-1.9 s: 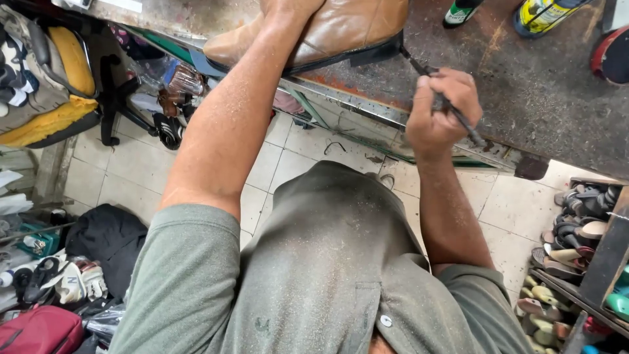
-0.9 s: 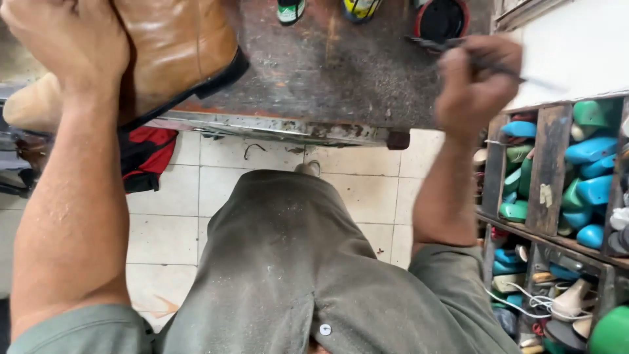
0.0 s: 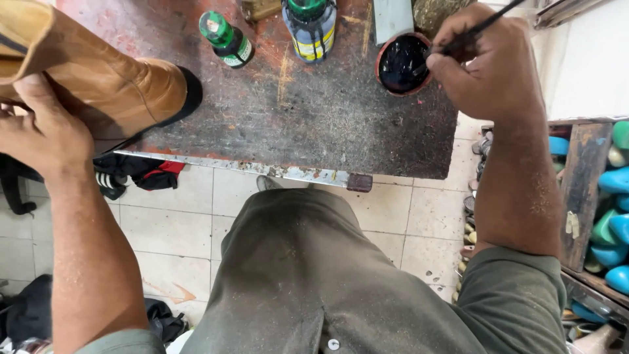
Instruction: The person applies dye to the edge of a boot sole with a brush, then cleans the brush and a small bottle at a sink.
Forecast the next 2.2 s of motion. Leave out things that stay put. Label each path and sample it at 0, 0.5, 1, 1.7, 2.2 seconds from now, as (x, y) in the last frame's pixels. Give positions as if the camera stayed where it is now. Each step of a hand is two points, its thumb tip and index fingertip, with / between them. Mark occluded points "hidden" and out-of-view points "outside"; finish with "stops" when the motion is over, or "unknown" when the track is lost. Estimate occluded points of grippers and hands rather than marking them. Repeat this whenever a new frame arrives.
tan leather boot with black sole: (103, 84) (98, 107) (92, 132) outside (22, 184)
thin black paintbrush: (467, 36) (460, 113) (318, 170) (128, 231) (171, 221)
right hand: (436, 56)/(434, 48) (440, 103)/(460, 113) (276, 159)/(293, 166) (78, 220)/(99, 236) (126, 199)/(142, 220)

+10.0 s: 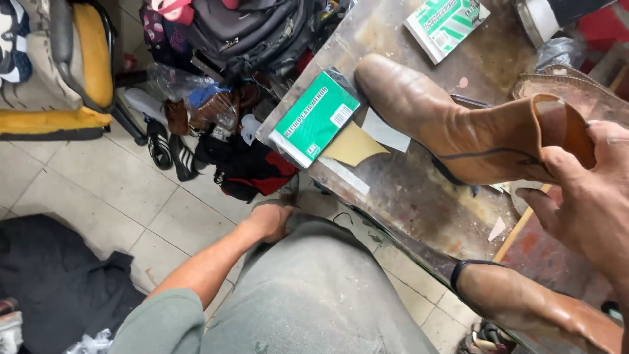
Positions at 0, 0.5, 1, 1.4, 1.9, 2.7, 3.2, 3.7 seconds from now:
left hand: (288, 230)/(286, 212) (247, 216)/(241, 203) (245, 228)/(246, 222) (383, 281)/(383, 274) (408, 299)/(402, 282) (443, 329)/(434, 319) outside outside
right hand: (521, 192)/(537, 149) outside/(436, 328) (338, 318)/(353, 314) outside outside outside outside outside

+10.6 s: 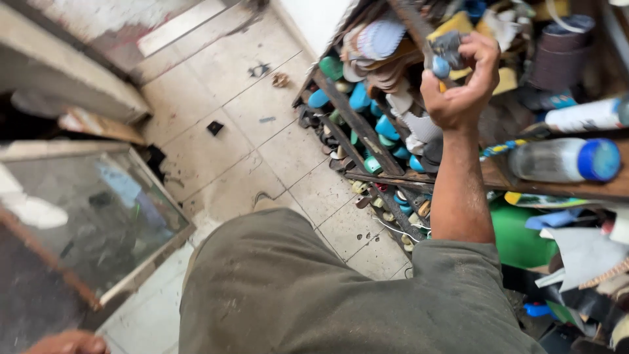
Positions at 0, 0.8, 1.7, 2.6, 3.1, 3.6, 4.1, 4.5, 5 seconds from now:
small white bottle with blue cap: hidden outside outside hidden hidden hidden hidden (127, 259) (134, 261)
small clear stained plastic container: (447, 55) outside outside (271, 186) (477, 106) (516, 99) (520, 102) stops
small blue plastic cap: hidden hidden hidden hidden hidden hidden (477, 3) (474, 6) outside
right hand: (433, 72)/(464, 53) (13, 315)/outside outside (268, 190)/(284, 158) (458, 117)/(482, 114) (492, 105)/(521, 104) (504, 58)/(519, 53) (485, 22)/outside (461, 10)/(459, 10)

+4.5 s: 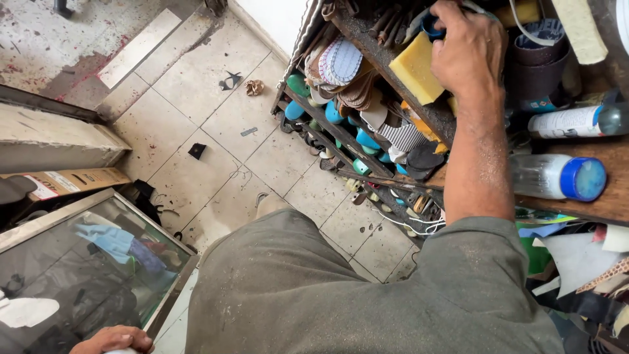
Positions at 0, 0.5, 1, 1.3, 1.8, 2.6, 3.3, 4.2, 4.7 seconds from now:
small white bottle with blue cap: (120, 350) outside outside outside outside outside outside hidden hidden
small blue plastic cap: (432, 26) (406, 38) (254, 164) (153, 270) outside outside outside outside outside
left hand: outside/(129, 332) outside/(150, 333) outside outside outside outside outside outside outside
right hand: (448, 38)/(435, 11) (415, 48)/(412, 51) (276, 167)/(259, 139) (181, 260)/(148, 261) outside outside outside outside outside

